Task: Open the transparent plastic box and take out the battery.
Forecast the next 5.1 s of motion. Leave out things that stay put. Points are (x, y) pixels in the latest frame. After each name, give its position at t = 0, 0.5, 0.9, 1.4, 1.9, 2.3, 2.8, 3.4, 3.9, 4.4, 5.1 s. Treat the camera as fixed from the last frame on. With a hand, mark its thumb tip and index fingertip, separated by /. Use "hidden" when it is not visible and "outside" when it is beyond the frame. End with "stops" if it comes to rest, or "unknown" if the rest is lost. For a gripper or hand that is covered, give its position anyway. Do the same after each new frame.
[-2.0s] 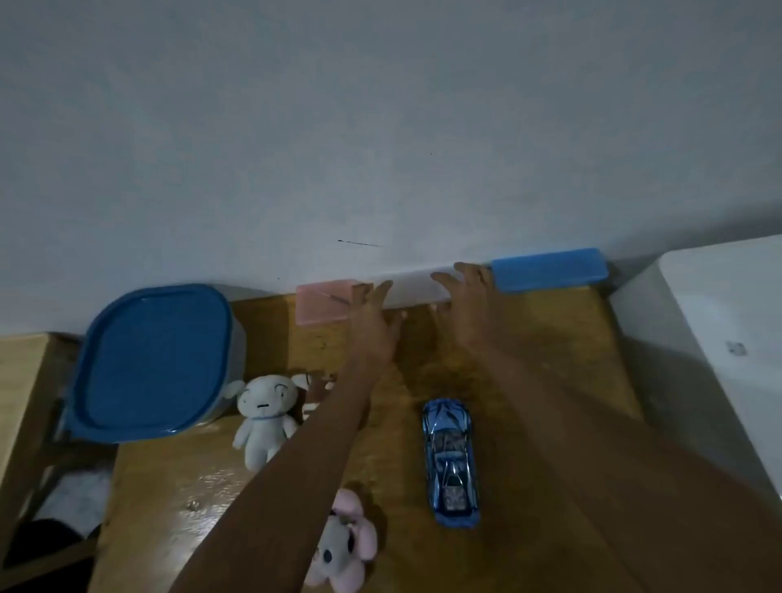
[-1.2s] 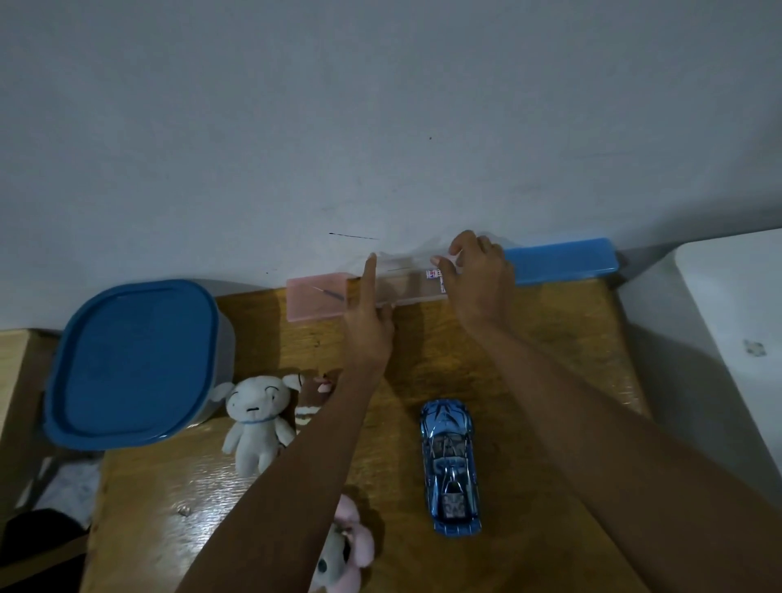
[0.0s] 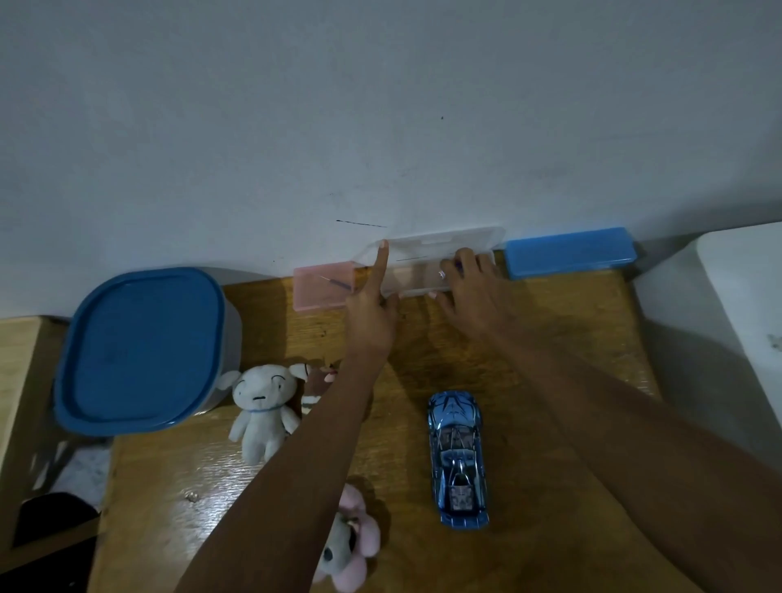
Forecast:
bunch of blue-white batteries: (445, 276) (447, 278) (449, 279) (451, 281) (454, 315) (459, 316) (461, 317) (476, 321) stops
left hand: (390, 296)/(375, 244) (390, 296)/(376, 243) (389, 296)/(376, 243) (389, 296)/(379, 242) (400, 297)/(379, 241) (399, 296)/(378, 243) (400, 296)/(380, 239) (400, 299)/(393, 266) (409, 288)/(395, 269) (325, 286)/(311, 261) (309, 308)/(302, 280)
right hand: (433, 292)/(448, 267) (437, 293)/(456, 276) (438, 293)/(456, 279) (432, 292)/(451, 276) (432, 320)/(457, 303) (445, 311)/(463, 305) (444, 315)/(458, 306) (470, 285)/(470, 274) (470, 280)/(476, 260) (379, 273)/(382, 256) (335, 298)/(329, 277)

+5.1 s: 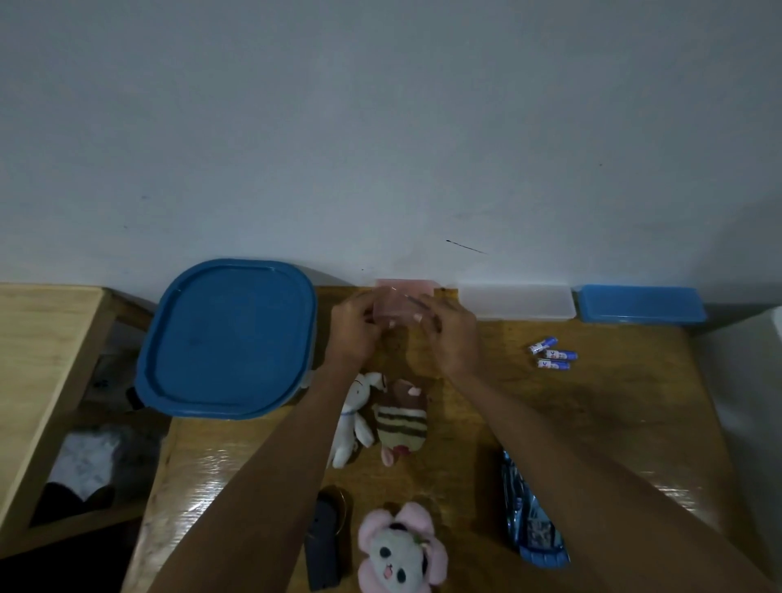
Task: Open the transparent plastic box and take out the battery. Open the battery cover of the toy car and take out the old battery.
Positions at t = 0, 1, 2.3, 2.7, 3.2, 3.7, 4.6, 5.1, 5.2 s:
blue toy car: (528, 514) (528, 514) (528, 514) (528, 514) (528, 514) (534, 471) (543, 468) (565, 510) (563, 507)
small screwdriver: hidden (420, 307) (427, 320) (467, 327) (612, 441) (625, 458) (660, 436) (709, 459) (701, 453)
left hand: (389, 320)/(386, 292) (389, 309)/(372, 259) (389, 333)/(394, 310) (431, 342)/(428, 319) (548, 496)/(537, 450) (586, 530)/(564, 447) (581, 474)/(580, 437) (577, 499)/(588, 476) (578, 501)/(584, 462)
right hand: (420, 314)/(416, 293) (420, 308)/(424, 304) (437, 328)/(429, 310) (475, 335)/(466, 325) (620, 456)/(610, 440) (639, 472)/(632, 458) (679, 444)/(664, 426) (680, 450)/(693, 445) (673, 450)/(681, 439)

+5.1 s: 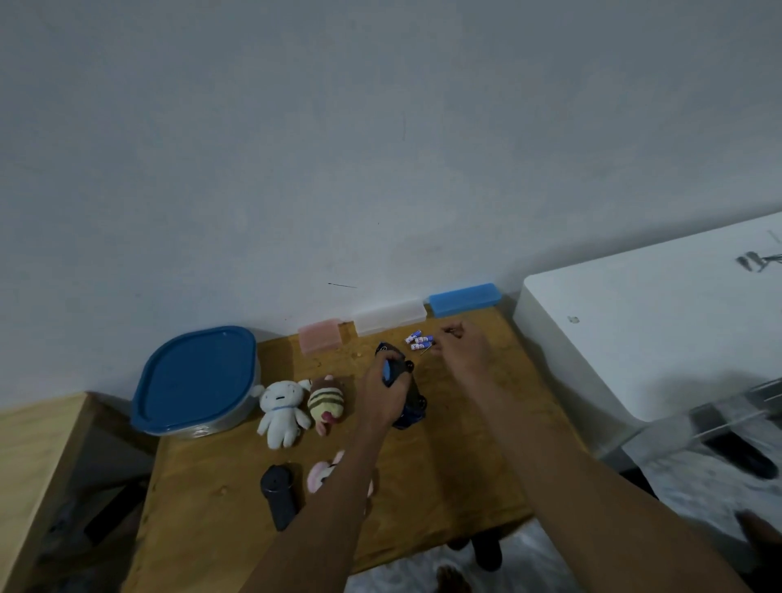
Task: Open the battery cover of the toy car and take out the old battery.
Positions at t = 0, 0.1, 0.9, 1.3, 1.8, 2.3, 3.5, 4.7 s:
blue toy car: (402, 385) (403, 387) (407, 376) (407, 375) (405, 372) (405, 367) stops
small screwdriver: (450, 330) (449, 331) (426, 330) (424, 328) (419, 322) (412, 317) (408, 312) (406, 312)
black battery cover: hidden hidden (407, 373) (406, 373) (404, 369) (405, 364) stops
left hand: (404, 375)/(403, 359) (406, 377)/(403, 356) (418, 388)/(399, 355) (417, 387)/(398, 353) (415, 381)/(396, 350) (417, 377)/(397, 346) (411, 369)/(391, 341) (414, 372)/(395, 344)
right hand: (439, 332)/(441, 326) (437, 334)/(441, 328) (422, 334)/(426, 326) (421, 331)/(424, 325) (417, 326)/(421, 314) (408, 319)/(411, 306) stops

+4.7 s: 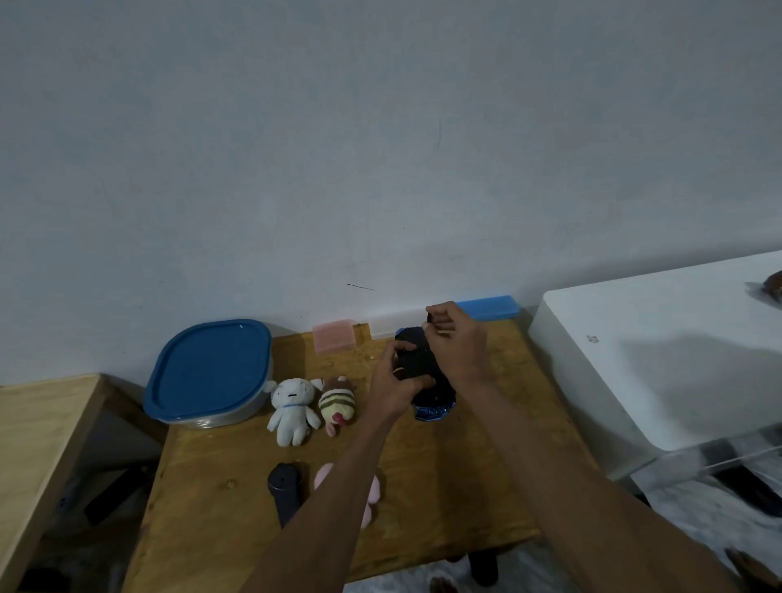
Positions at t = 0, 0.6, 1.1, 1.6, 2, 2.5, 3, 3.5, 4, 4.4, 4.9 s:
blue toy car: (424, 373) (423, 380) (421, 390) (419, 392) (410, 398) (400, 402) (404, 401) (413, 396) (417, 388) (411, 390) (410, 388)
small screwdriver: (429, 320) (449, 320) (474, 394) hidden hidden hidden hidden hidden hidden hidden hidden
black battery cover: (423, 367) (423, 374) (422, 384) (420, 385) (411, 392) (425, 387) (455, 434) (450, 439) stops
bunch of blue-white batteries: hidden hidden hidden hidden hidden (398, 400) (405, 399) (414, 392) (419, 386) (413, 387) (409, 389)
left hand: (432, 381)/(415, 351) (431, 393)/(416, 360) (427, 405)/(414, 374) (426, 407)/(414, 374) (417, 414)/(405, 380) (406, 419)/(395, 380) (411, 416)/(400, 378) (421, 411)/(410, 372) (436, 422)/(416, 367) (429, 422)/(409, 371) (419, 423)/(406, 372)
right hand: (427, 323)/(430, 311) (450, 326)/(453, 314) (473, 402)/(472, 394) (454, 386)/(456, 380) (414, 384)/(413, 376) (437, 377)/(435, 372) (461, 421)/(456, 422) (428, 382)/(428, 382) (427, 375)/(427, 374) (416, 373)/(424, 374) (418, 379)/(412, 375)

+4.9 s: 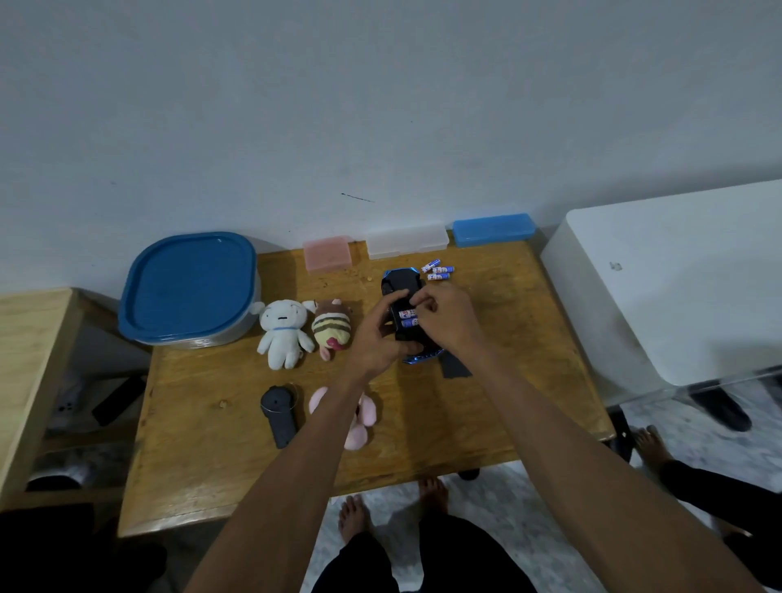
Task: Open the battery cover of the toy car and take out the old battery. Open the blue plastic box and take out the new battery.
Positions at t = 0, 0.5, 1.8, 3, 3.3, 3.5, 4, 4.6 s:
blue toy car: (411, 315) (404, 307) (402, 298) (407, 305) (407, 309) (409, 318) (408, 333) (406, 317)
bunch of blue-white batteries: (409, 317) hidden (411, 304) (423, 298) (441, 297) (458, 302) (477, 301) (514, 255)
left hand: (419, 353)/(407, 298) (412, 345)/(406, 286) (412, 334)/(399, 272) (418, 341)/(410, 283) (415, 345)/(406, 285) (407, 355)/(402, 295) (408, 367)/(401, 310) (489, 246)/(476, 230)
right hand: (421, 306)/(414, 302) (401, 300)/(402, 298) (417, 294)/(424, 295) (411, 292)/(423, 285) (433, 282)/(427, 279) (446, 284)/(443, 300) (465, 289)/(462, 289) (497, 241)/(503, 238)

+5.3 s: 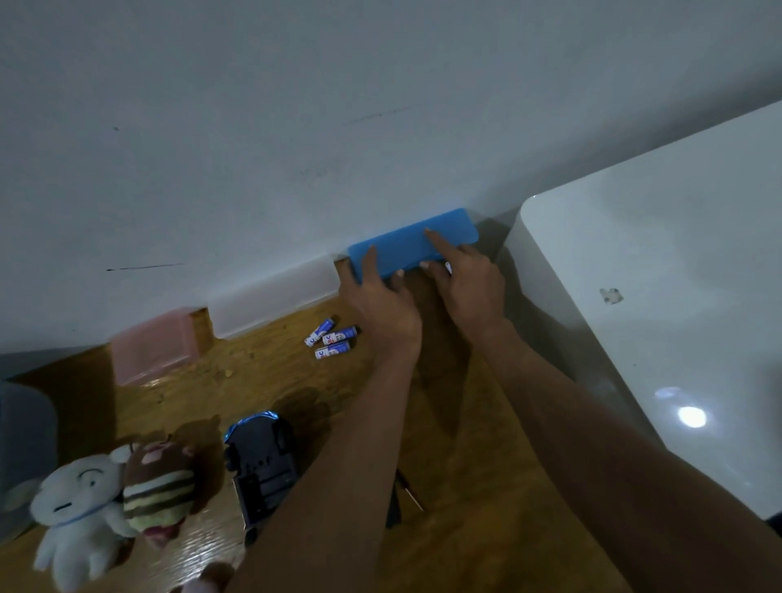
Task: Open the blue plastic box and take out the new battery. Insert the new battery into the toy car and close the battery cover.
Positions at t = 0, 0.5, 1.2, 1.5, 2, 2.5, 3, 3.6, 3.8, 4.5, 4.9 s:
blue toy car: (263, 477) (263, 477) (263, 477) (263, 477) (263, 477) (263, 477) (263, 477) (263, 477) (263, 477) (274, 487) (277, 486)
bunch of blue-white batteries: (331, 339) (331, 339) (331, 339) (331, 339) (331, 339) (331, 339) (331, 339) (331, 339) (331, 339) (333, 364) (335, 377)
bunch of blue-white batteries: (448, 268) (449, 239) (438, 242) (433, 244) (426, 246) (426, 246) (426, 246) hidden hidden hidden hidden
left hand: (396, 273)/(371, 250) (390, 280)/(348, 232) (398, 273)/(349, 223) (398, 274)/(348, 222) (392, 276)/(347, 224) (393, 277)/(369, 249) (391, 276)/(371, 253) (330, 301)/(325, 284) (276, 362)/(273, 346) (302, 518)/(241, 425) (313, 537)/(251, 429)
right hand: (426, 259)/(434, 225) (423, 224)/(436, 196) (401, 234)/(420, 236) (397, 234)/(414, 234) (410, 225)/(419, 200) (424, 262)/(429, 249) (426, 255)/(438, 237) (366, 274)/(363, 261) (321, 336)/(310, 317) (317, 373)/(336, 356) (310, 387)/(339, 375)

